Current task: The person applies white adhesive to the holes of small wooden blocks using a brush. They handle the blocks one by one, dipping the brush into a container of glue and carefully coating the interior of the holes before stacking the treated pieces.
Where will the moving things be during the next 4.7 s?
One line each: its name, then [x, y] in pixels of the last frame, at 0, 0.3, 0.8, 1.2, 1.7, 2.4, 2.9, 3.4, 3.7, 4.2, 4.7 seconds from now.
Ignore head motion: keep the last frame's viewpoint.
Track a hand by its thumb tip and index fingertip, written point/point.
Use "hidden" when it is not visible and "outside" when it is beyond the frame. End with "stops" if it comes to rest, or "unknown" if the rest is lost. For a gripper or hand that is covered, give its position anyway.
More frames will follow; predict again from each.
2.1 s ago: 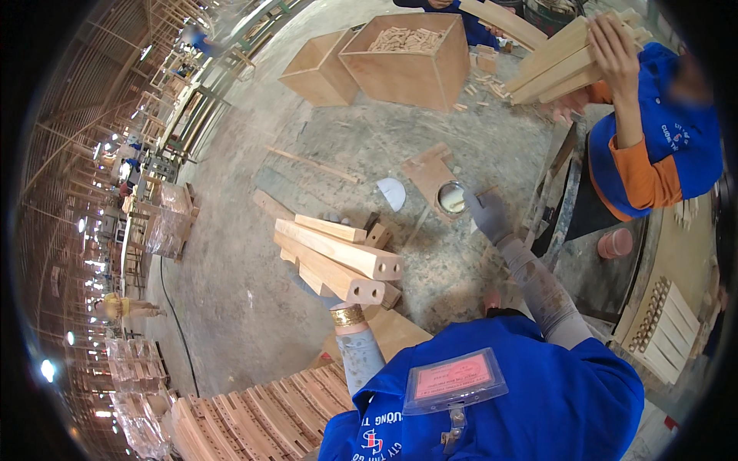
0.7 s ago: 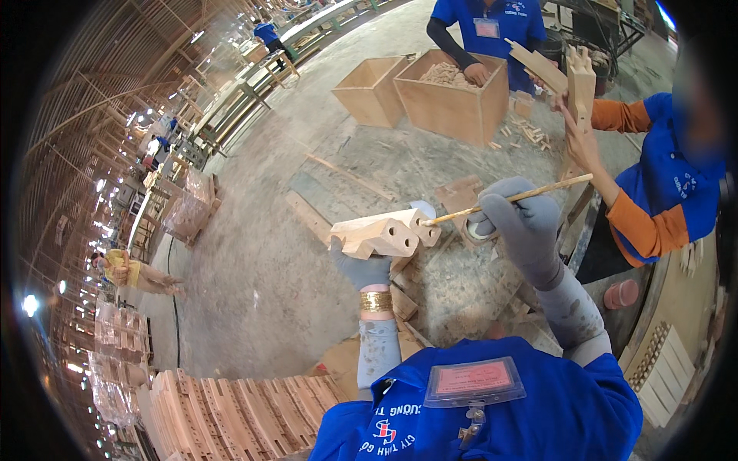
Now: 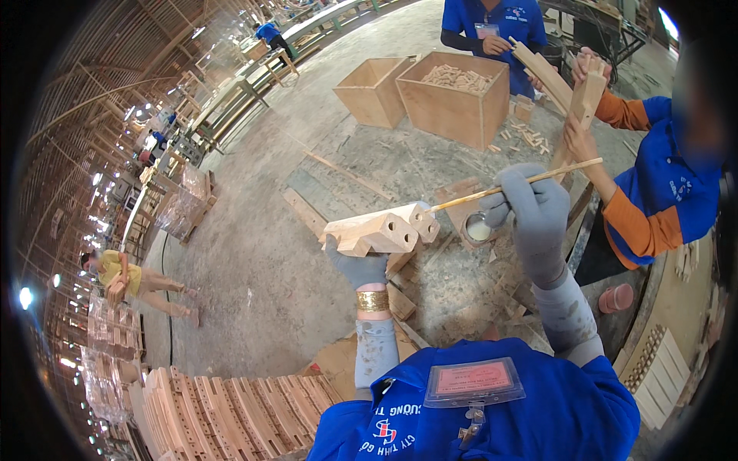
thin wooden glue stick: [517, 184] [511, 198] [506, 208] [517, 194] [481, 195] [490, 203] [496, 203] [492, 221] [494, 232] [514, 196] [493, 208]
left hand: [350, 235]/[349, 225] [357, 232]/[342, 227] [324, 238]/[344, 216] [335, 233]/[342, 216] [327, 234]/[352, 213] [325, 229]/[349, 210] [335, 231]/[348, 218] [371, 239]/[338, 232] [324, 238]/[347, 219] [336, 232]/[362, 217] [339, 231]/[365, 216]
right hand: [499, 181]/[491, 188] [493, 198]/[486, 201] [475, 216]/[475, 217] [504, 190]/[497, 196] [442, 212]/[441, 205] [452, 218]/[455, 211] [489, 201]/[495, 208] [485, 217]/[490, 224] [507, 222]/[500, 229] [500, 193]/[492, 197] [462, 215]/[460, 216]

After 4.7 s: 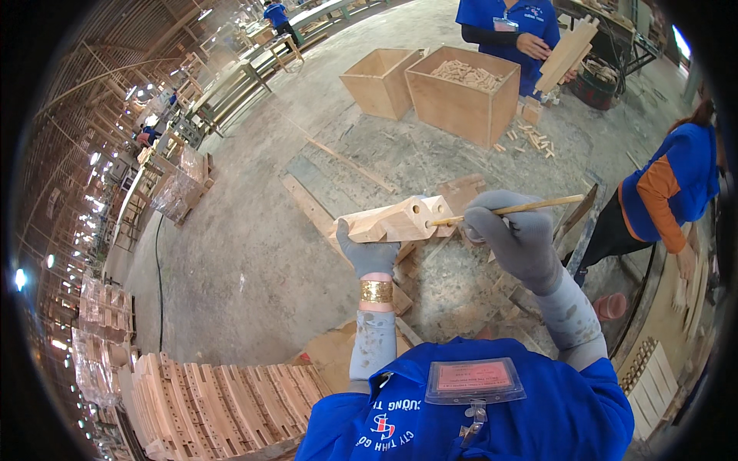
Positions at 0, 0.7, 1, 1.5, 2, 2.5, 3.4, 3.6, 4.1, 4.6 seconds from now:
thin wooden glue stick: [506, 210] [513, 187] [498, 188] [527, 190] [559, 206] [583, 206] hidden hidden hidden hidden
pair of drilled wooden pieces: [390, 221] [389, 222] [390, 220] [390, 221] [429, 190] [507, 181] [508, 174] stops
left hand: [340, 221]/[367, 208] [339, 219]/[366, 205] [340, 218]/[367, 204] [340, 215]/[365, 203] [405, 178]/[412, 171] [501, 164]/[500, 166] [369, 347]/[366, 344] [353, 340]/[349, 334] [326, 324]/[322, 317] unknown
right hand: [474, 214]/[472, 216] [483, 193]/[479, 191] [461, 199]/[460, 196] [503, 191]/[494, 190] [552, 210]/[549, 198] [581, 222]/[576, 207] [488, 202]/[495, 198] [491, 187]/[493, 169] [429, 183]/[428, 163] outside

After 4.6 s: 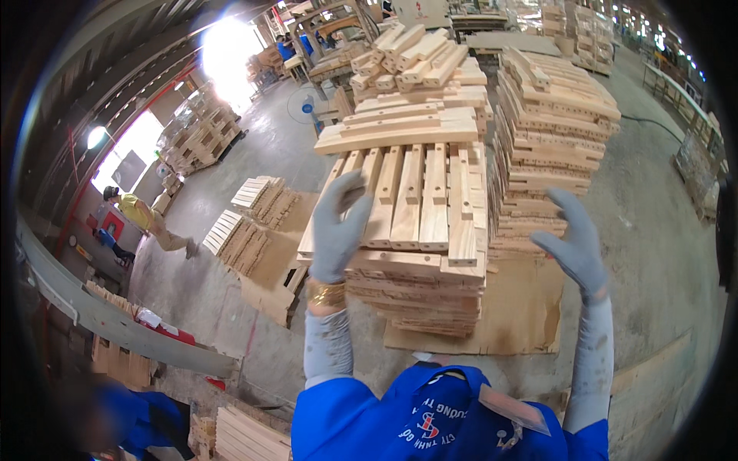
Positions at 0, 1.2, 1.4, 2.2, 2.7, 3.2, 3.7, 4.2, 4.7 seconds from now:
pair of drilled wooden pieces: [397, 134] [410, 122] [409, 123] [567, 212] [568, 446] [598, 455] [587, 455] outside [604, 447]
left hand: [368, 198]/[360, 176] [371, 142]/[370, 114] [387, 143]/[397, 110] [519, 328]/[548, 267] [527, 446]/outside outside/[625, 446] [582, 454]/[608, 450] outside/[613, 452] outside/[621, 447]
right hand: [538, 235]/[552, 192] [406, 157]/[411, 131] [411, 147]/[410, 124] [542, 280]/[598, 220] [576, 451]/[577, 436] outside outside outside outside

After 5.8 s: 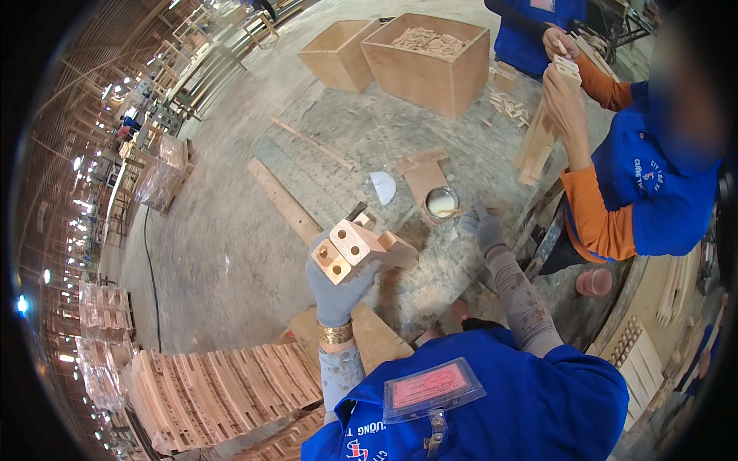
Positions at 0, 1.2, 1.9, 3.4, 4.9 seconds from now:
thin wooden glue stick: [467, 210] [460, 195] [458, 168] [271, 206] [453, 194]
pair of drilled wooden pieces: [357, 251] [357, 251] [370, 244] [376, 232] [361, 233]
left hand: [377, 261]/[344, 232] [381, 257]/[347, 235] [392, 256]/[359, 229] [398, 245]/[367, 214] [387, 236]/[349, 218]
right hand: [475, 203]/[469, 208] [471, 174]/[473, 183] [476, 153]/[471, 158] [318, 168]/[350, 166] [446, 193]/[450, 197]

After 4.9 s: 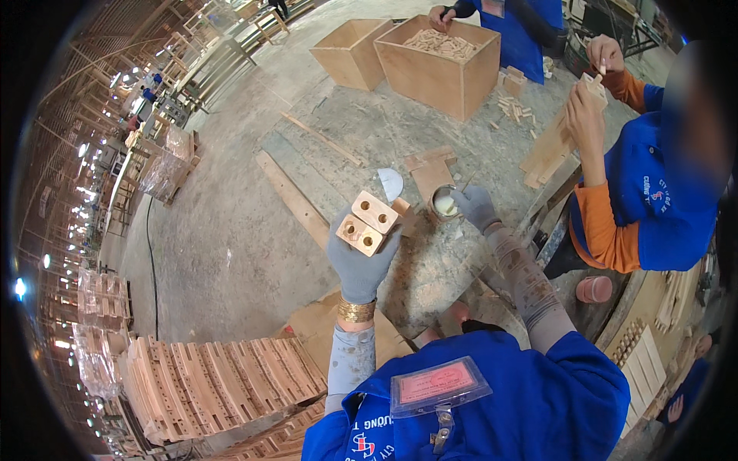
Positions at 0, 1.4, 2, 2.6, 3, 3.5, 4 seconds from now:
thin wooden glue stick: [461, 192] [462, 140] [473, 126] [405, 178] [415, 176] [488, 142] [434, 188]
pair of drilled wooden pieces: [371, 224] [400, 203] [401, 200] [400, 204] [398, 202] [401, 200] [405, 205]
left hand: [397, 228]/[360, 208] [421, 211]/[389, 191] [421, 209]/[389, 186] [422, 214]/[392, 189] [421, 212]/[394, 189] [423, 208]/[391, 187] [426, 216]/[398, 190]
right hand: [454, 192]/[457, 196] [428, 153]/[447, 158] [434, 136]/[443, 140] [385, 211]/[384, 201] [386, 217]/[383, 202] [450, 166]/[443, 160] [423, 216]/[407, 208]

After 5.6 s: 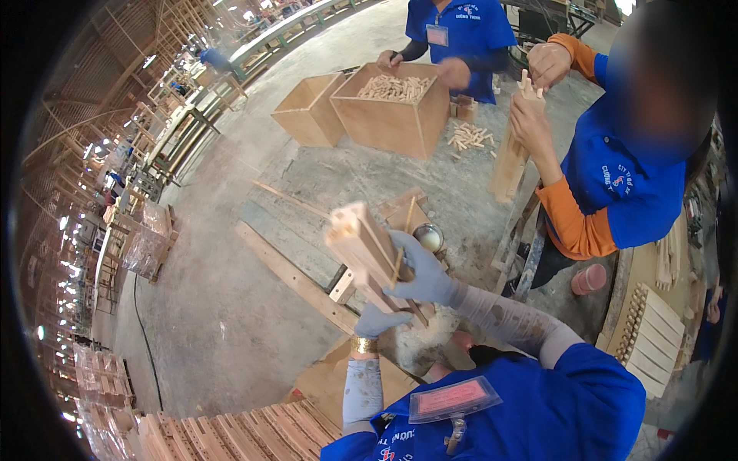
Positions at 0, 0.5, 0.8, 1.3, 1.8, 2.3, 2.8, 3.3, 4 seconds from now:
thin wooden glue stick: [402, 248] [431, 240] [443, 237] [443, 256] [446, 241] [442, 212] [434, 245] [428, 249] [429, 276]
pair of drilled wooden pieces: [371, 259] [322, 327] [304, 324] [314, 311] [322, 305] stops
left hand: [407, 317]/[401, 287] [292, 344]/[300, 304] [263, 342]/[272, 295] [273, 319]/[282, 283] [282, 309]/[292, 279] [282, 312]/[290, 284] [275, 324]/[282, 292] stops
right hand: [388, 287]/[394, 232] [439, 214]/[438, 215] [439, 236]/[440, 240] [451, 260]/[444, 256] [457, 247]/[451, 240] [464, 203]/[450, 211] [419, 244]/[415, 244] [411, 248]/[407, 246] [406, 290]/[404, 284]

